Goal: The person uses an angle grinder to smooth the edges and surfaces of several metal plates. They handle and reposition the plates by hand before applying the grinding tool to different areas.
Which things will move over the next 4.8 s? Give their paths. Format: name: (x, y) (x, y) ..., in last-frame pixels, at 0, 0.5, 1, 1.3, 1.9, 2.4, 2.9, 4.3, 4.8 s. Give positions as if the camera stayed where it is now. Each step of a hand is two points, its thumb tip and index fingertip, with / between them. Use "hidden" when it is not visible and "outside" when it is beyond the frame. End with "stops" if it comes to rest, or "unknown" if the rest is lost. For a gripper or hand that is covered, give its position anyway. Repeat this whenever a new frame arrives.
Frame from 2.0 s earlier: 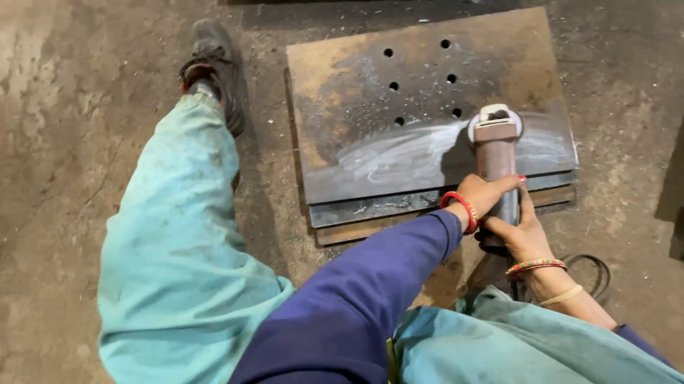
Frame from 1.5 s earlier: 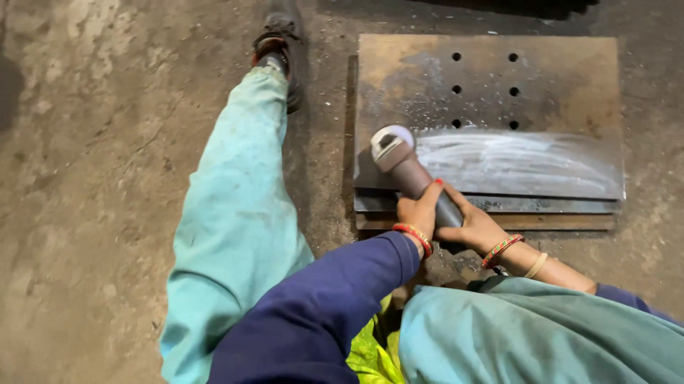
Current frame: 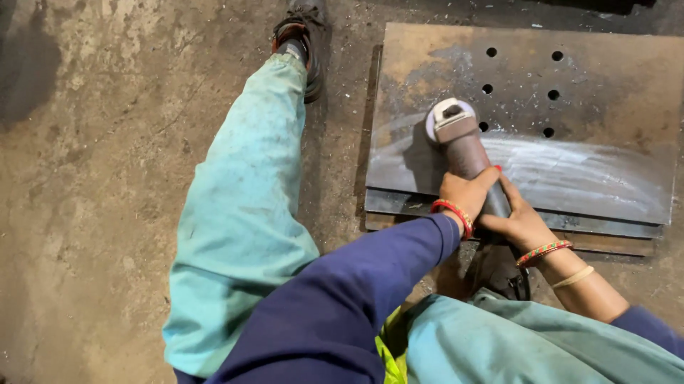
angle grinder: (468, 156) (419, 169) (434, 124) (418, 177) (439, 149) (460, 141) (446, 138) (516, 156) (497, 161)
left hand: (495, 171)/(478, 177) (450, 173)/(436, 178) (462, 127)/(447, 137) (450, 173)/(435, 175) (472, 159)/(455, 166) (490, 155)/(470, 159) (476, 148)/(459, 153) (544, 177)/(518, 178) (527, 180)/(509, 181)
right hand: (482, 221)/(495, 173) (459, 228)/(453, 176) (467, 181)/(467, 133) (467, 225)/(453, 171) (473, 213)/(474, 161) (481, 208)/(489, 158) (470, 202)/(476, 152) (513, 223)/(535, 186) (502, 228)/(529, 184)

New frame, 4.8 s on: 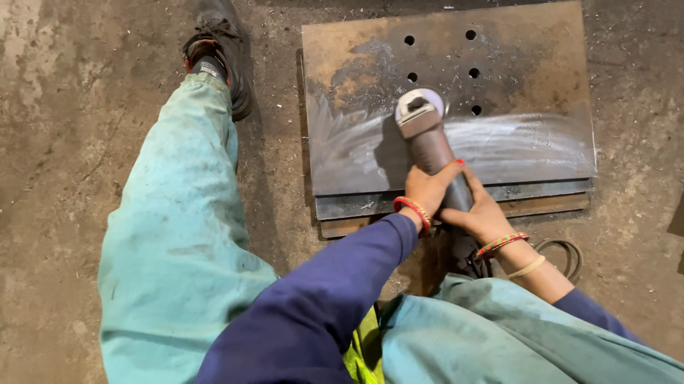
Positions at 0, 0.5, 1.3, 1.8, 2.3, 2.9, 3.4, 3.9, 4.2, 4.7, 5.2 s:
angle grinder: (432, 150) (461, 148) (453, 138) (535, 159) (501, 152) (504, 153) (484, 150) (497, 153) (577, 168) (475, 131) (513, 134)
left hand: (460, 165)/(447, 167) (485, 165)/(464, 168) (476, 153)/(456, 158) (556, 179)/(520, 186) (522, 169)/(492, 173) (526, 172)/(492, 176) (506, 166)/(479, 169) (524, 172)/(494, 174) (597, 189)/(553, 193) (502, 149)/(472, 155) (536, 153)/(505, 158)
right hand: (446, 215)/(466, 167) (464, 213)/(486, 169) (458, 201)/(478, 159) (516, 212)/(542, 184) (488, 211)/(516, 177) (492, 213)/(520, 180) (478, 212)/(499, 173) (496, 217)/(517, 181) (555, 218)/(576, 195) (479, 197)/(502, 158) (505, 195)/(528, 165)

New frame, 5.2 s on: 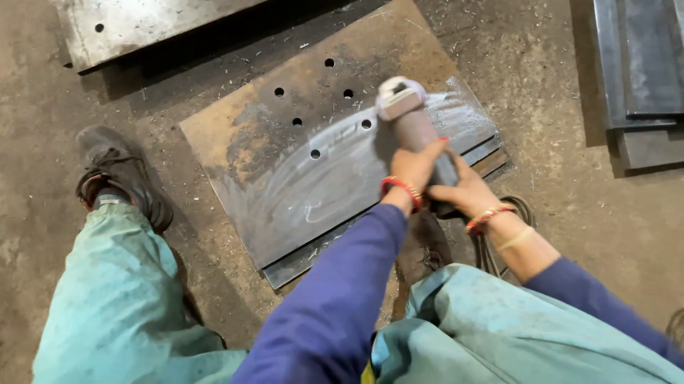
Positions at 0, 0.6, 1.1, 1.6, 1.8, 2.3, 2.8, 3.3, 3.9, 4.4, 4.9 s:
angle grinder: (417, 133) (415, 133) (333, 165) (445, 124) (414, 124) (307, 179) (416, 121) (345, 139) (355, 129) (341, 140) (340, 142)
left hand: (442, 143)/(424, 154) (439, 143)/(426, 157) (357, 164)/(353, 176) (467, 133)/(446, 147) (436, 134)/(423, 150) (330, 172)/(332, 187) (438, 131)/(419, 147) (369, 141)/(361, 160) (375, 134)/(369, 151) (365, 143)/(360, 155) (364, 146)/(360, 159)
right hand: (433, 192)/(445, 153) (431, 192)/(442, 150) (368, 216)/(363, 162) (444, 177)/(462, 142) (425, 180)/(439, 141) (349, 221)/(336, 168) (422, 176)/(436, 140) (373, 190)/(378, 145) (375, 182)/(383, 139) (369, 193)/(372, 144) (366, 196)/(370, 147)

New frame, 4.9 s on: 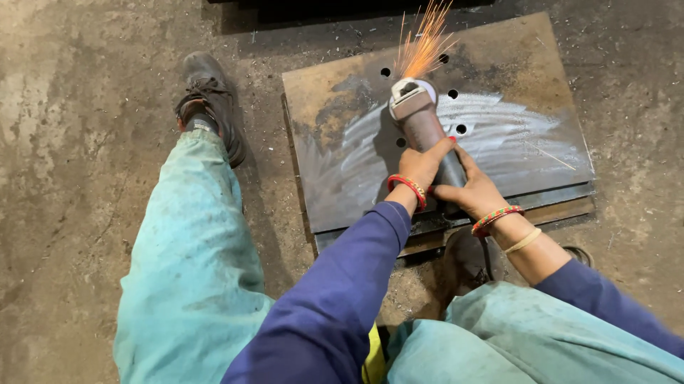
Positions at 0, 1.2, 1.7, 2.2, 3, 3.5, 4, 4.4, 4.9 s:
angle grinder: (425, 132) (476, 119) (481, 119) (496, 121) (495, 112) (436, 145) (403, 161) (380, 160) (446, 114)
left hand: (451, 142)/(435, 156) (504, 132)/(482, 146) (506, 131)/(487, 145) (522, 134)/(499, 150) (520, 122)/(497, 139) (463, 150)/(448, 164) (426, 160)/(428, 173) (407, 160)/(407, 167) (470, 124)/(458, 137)
right hand: (439, 193)/(453, 146) (480, 179)/(505, 143) (481, 179)/(509, 142) (492, 178)/(521, 145) (494, 169)/(515, 135) (453, 201)/(465, 158) (430, 212)/(433, 161) (418, 208)/(413, 157) (461, 169)/(476, 128)

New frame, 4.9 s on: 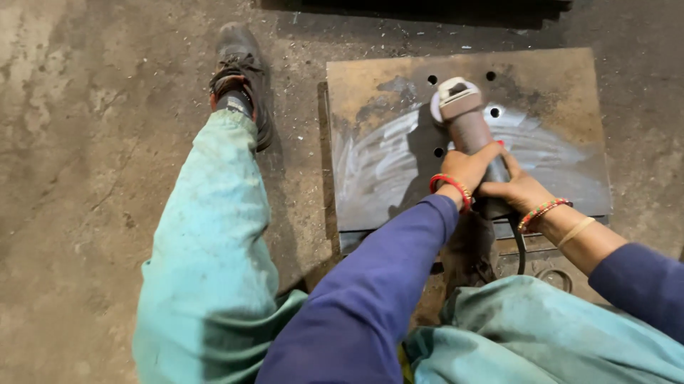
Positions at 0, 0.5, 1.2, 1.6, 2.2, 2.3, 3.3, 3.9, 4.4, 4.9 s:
angle grinder: (471, 134) (402, 163) (376, 175) (479, 129) (395, 141) (372, 153) (398, 131) (452, 130) (389, 167) (385, 162)
left hand: (497, 147)/(478, 158) (429, 170)/(425, 177) (398, 177)/(399, 185) (503, 139)/(481, 155) (417, 146)/(412, 159) (395, 154)/(392, 169) (423, 134)/(416, 150) (474, 140)/(455, 155) (417, 173)/(416, 176) (418, 171)/(408, 167)
right hand: (481, 190)/(495, 152) (431, 217)/(430, 169) (411, 223)/(402, 171) (480, 179)/(496, 147) (417, 193)/(421, 146) (400, 200)/(399, 150) (419, 181)/(422, 139) (454, 182)/(469, 147) (415, 220)/(420, 172) (416, 207)/(427, 152)

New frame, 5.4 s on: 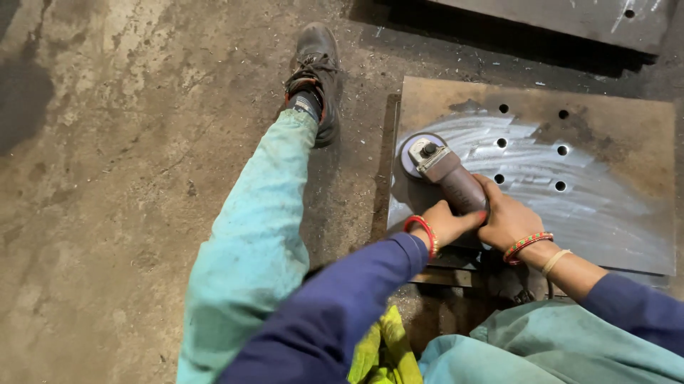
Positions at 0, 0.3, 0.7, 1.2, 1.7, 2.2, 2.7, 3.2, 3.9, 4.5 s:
angle grinder: (452, 179) (449, 172) (460, 98) (455, 137) (461, 86) (553, 87) (618, 91) (505, 73) (504, 76) (460, 70)
left hand: (482, 216)/(461, 214) (361, 212)/(340, 196) (310, 187)/(290, 173) (311, 185)/(290, 172) (317, 188)/(296, 177) (324, 192)/(304, 180) (334, 196)/(316, 180) (350, 196)/(330, 184) (352, 203)/(335, 189) (355, 204)/(336, 191)
right hand: (479, 227)/(475, 175) (466, 215)/(470, 160) (472, 143)/(482, 92) (477, 178)/(474, 124) (472, 132)/(486, 79) (545, 135)/(580, 86) (598, 138)/(649, 96) (505, 123)/(531, 71) (505, 123)/(529, 74) (466, 115)/(486, 62)

